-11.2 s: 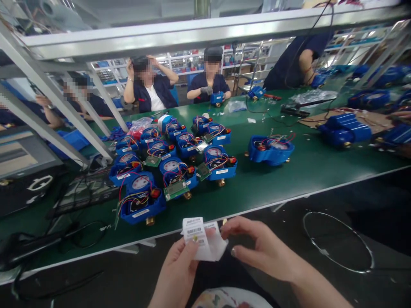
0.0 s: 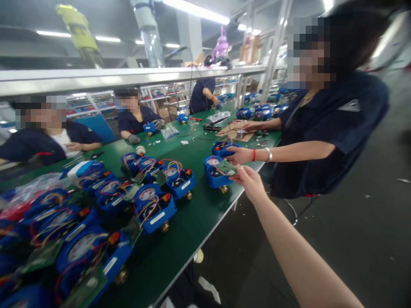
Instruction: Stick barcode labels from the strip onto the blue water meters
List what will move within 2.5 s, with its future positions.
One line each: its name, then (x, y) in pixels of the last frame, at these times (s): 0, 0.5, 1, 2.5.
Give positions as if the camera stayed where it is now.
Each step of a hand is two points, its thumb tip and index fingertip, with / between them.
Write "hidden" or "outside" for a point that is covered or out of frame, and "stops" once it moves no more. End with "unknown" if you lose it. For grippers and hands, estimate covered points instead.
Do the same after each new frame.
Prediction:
right hand: (240, 166)/(237, 170) (249, 194)/(249, 182) outside/(180, 307) outside

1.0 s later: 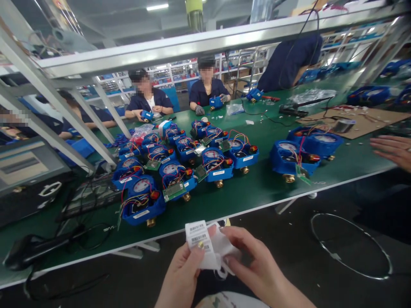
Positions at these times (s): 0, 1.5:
strip of white barcode labels: (207, 244) (204, 236)
left hand: (205, 242)/(208, 230) (201, 229)/(210, 223)
right hand: (232, 249)/(228, 225) (219, 230)/(217, 226)

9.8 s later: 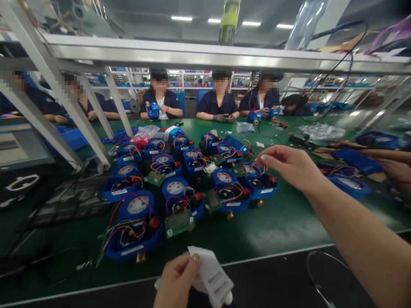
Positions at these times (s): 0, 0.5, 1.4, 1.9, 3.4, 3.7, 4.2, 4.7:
strip of white barcode labels: (211, 275) outside outside outside outside outside (227, 281) (241, 288)
blue water meter with circuit board: (258, 183) (274, 198) stops
small white barcode label: hidden hidden hidden hidden (243, 283) outside outside hidden
left hand: (196, 256)/(202, 268) (210, 288)/(208, 273) (224, 297)/(220, 286) (236, 299)/outside outside (225, 278)/(224, 282) (209, 253)/(224, 258) (221, 258)/(239, 262)
right hand: (256, 158)/(258, 161) outside outside outside outside outside outside outside

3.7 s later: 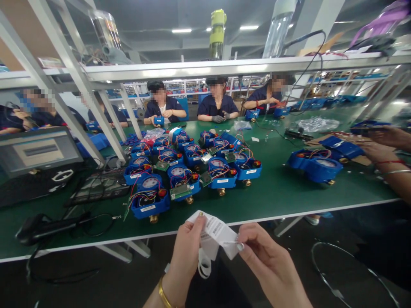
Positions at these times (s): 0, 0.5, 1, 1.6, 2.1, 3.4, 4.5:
strip of white barcode labels: (214, 235) (214, 226) (222, 225) (220, 225) (220, 225) (221, 233) (216, 225)
small white barcode label: (230, 243) (224, 266) hidden hidden hidden (239, 237) hidden
left hand: (208, 214)/(211, 224) (202, 209)/(212, 212) (209, 210)/(223, 214) (207, 210)/(220, 213) (208, 211)/(219, 214) (217, 214)/(222, 233) (203, 208)/(215, 207)
right hand: (238, 242)/(237, 247) (231, 253)/(234, 265) (233, 234)/(234, 241) (233, 231)/(233, 238) (225, 233)/(231, 230) (249, 236)/(252, 241) (232, 235)/(232, 239)

